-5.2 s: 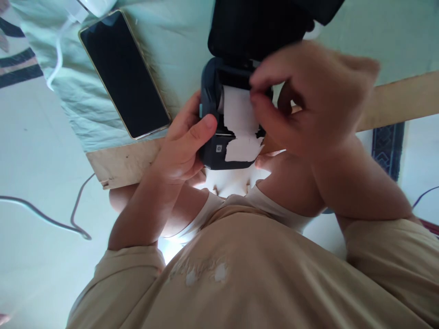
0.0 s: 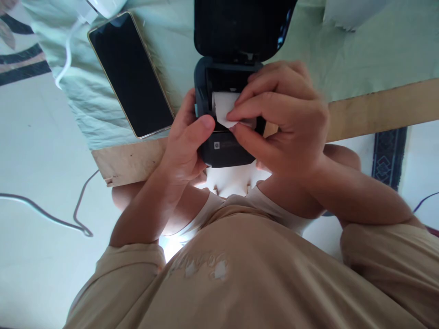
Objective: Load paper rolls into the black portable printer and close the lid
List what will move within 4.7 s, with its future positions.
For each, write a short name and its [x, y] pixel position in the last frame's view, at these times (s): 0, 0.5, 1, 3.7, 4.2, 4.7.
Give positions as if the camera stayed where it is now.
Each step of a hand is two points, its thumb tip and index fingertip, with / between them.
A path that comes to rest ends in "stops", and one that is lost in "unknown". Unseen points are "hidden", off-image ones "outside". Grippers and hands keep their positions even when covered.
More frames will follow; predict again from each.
black portable printer: [230, 111] [222, 109] [219, 106] [227, 115] [232, 118] [235, 114]
thick paper roll with narrow core: [232, 108] [224, 104] [222, 102] hidden hidden [236, 116]
left hand: [220, 103]/[216, 97] [227, 121]/[208, 100] [223, 124]/[200, 95] [181, 108]/[200, 73] [197, 115]/[201, 90] [213, 104]/[215, 77]
right hand: [233, 123]/[227, 121] [232, 134]/[220, 120] unknown

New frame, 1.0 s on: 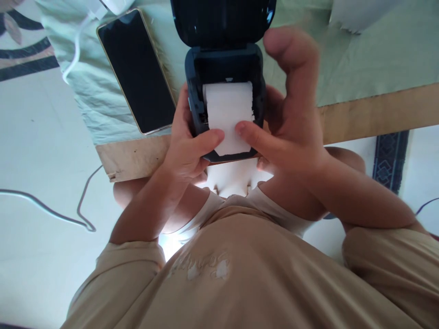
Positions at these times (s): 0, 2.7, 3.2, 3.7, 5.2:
black portable printer: [226, 102] [232, 113] [237, 115] [242, 111] [239, 115]
thick paper roll with narrow core: [228, 99] hidden hidden [237, 113] [382, 44]
left hand: [229, 120]/[206, 91] [186, 105]/[206, 70] [202, 112]/[208, 87] [219, 101]/[221, 74] [215, 101]/[215, 75]

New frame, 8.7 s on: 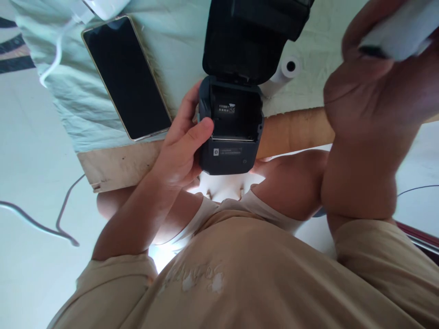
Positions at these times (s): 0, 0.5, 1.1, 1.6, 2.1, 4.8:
thin paper roll with wide core: hidden [308, 100] [264, 99] [237, 111] [224, 117] [226, 115]
left hand: [217, 108]/[213, 86] [219, 107]/[212, 87] [219, 114]/[210, 84] [219, 115]/[212, 85] [221, 132]/[207, 91] [224, 153]/[196, 77]

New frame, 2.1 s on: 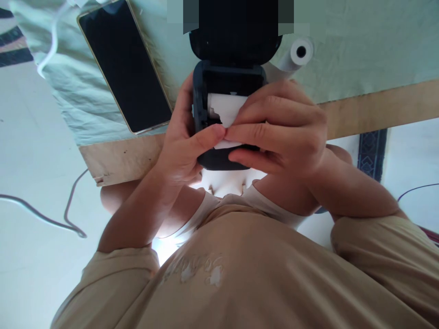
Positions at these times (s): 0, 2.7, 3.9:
left hand: [225, 124]/[210, 79] [227, 147]/[198, 65] unknown
right hand: [234, 152]/[225, 137] [241, 135]/[244, 22] [242, 136]/[218, 90]

